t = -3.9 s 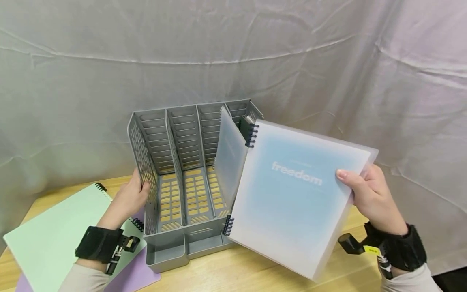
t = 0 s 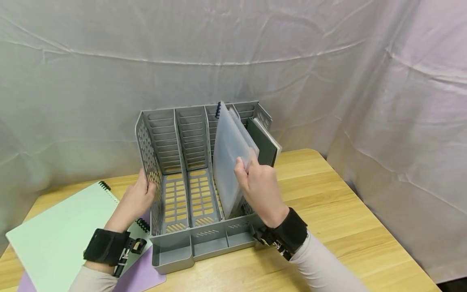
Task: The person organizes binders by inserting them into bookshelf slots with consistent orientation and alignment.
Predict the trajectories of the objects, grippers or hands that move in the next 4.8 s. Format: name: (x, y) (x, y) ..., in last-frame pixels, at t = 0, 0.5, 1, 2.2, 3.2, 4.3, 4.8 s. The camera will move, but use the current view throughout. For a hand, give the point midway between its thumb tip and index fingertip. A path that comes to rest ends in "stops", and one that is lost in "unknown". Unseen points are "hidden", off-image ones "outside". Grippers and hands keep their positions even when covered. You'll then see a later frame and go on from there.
blue and white "freedom" binder: (231, 158) (226, 161) (227, 160) (236, 161) stops
left hand: (153, 174) (153, 174) (153, 174) (154, 176) (155, 180) (136, 188) (120, 198)
right hand: (244, 159) (239, 155) (241, 159) (255, 172) (254, 185) (226, 215) (200, 246)

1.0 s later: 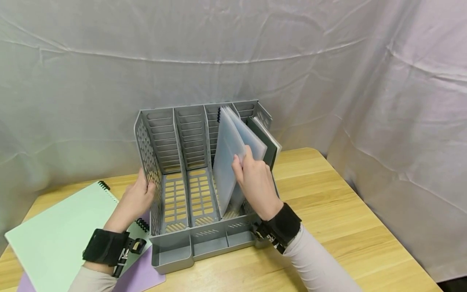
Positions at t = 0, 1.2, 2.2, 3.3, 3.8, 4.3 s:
blue and white "freedom" binder: (227, 160) (236, 161) stops
left hand: (152, 174) (154, 175) (154, 180) (135, 188) (120, 198) (100, 208)
right hand: (241, 159) (255, 172) (254, 185) (225, 215) (199, 246) (168, 286)

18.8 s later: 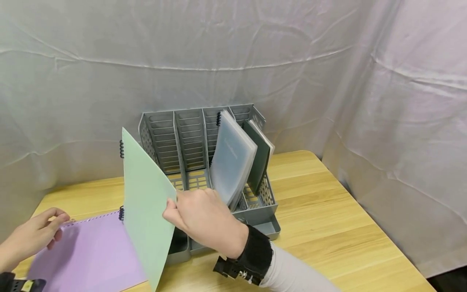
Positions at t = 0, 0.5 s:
mint green binder: (147, 207) (154, 190)
left hand: (72, 216) (85, 207)
right hand: (182, 210) (198, 201)

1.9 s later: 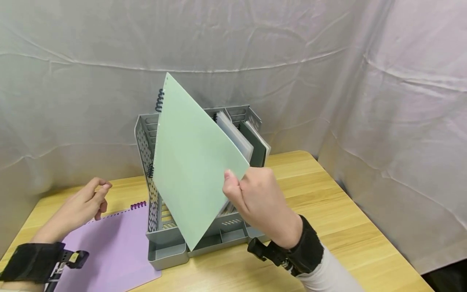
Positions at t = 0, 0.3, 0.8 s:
mint green binder: (194, 162) (208, 156) (214, 153)
left hand: (113, 188) (123, 184) (138, 174)
right hand: (241, 189) (249, 188) (259, 182)

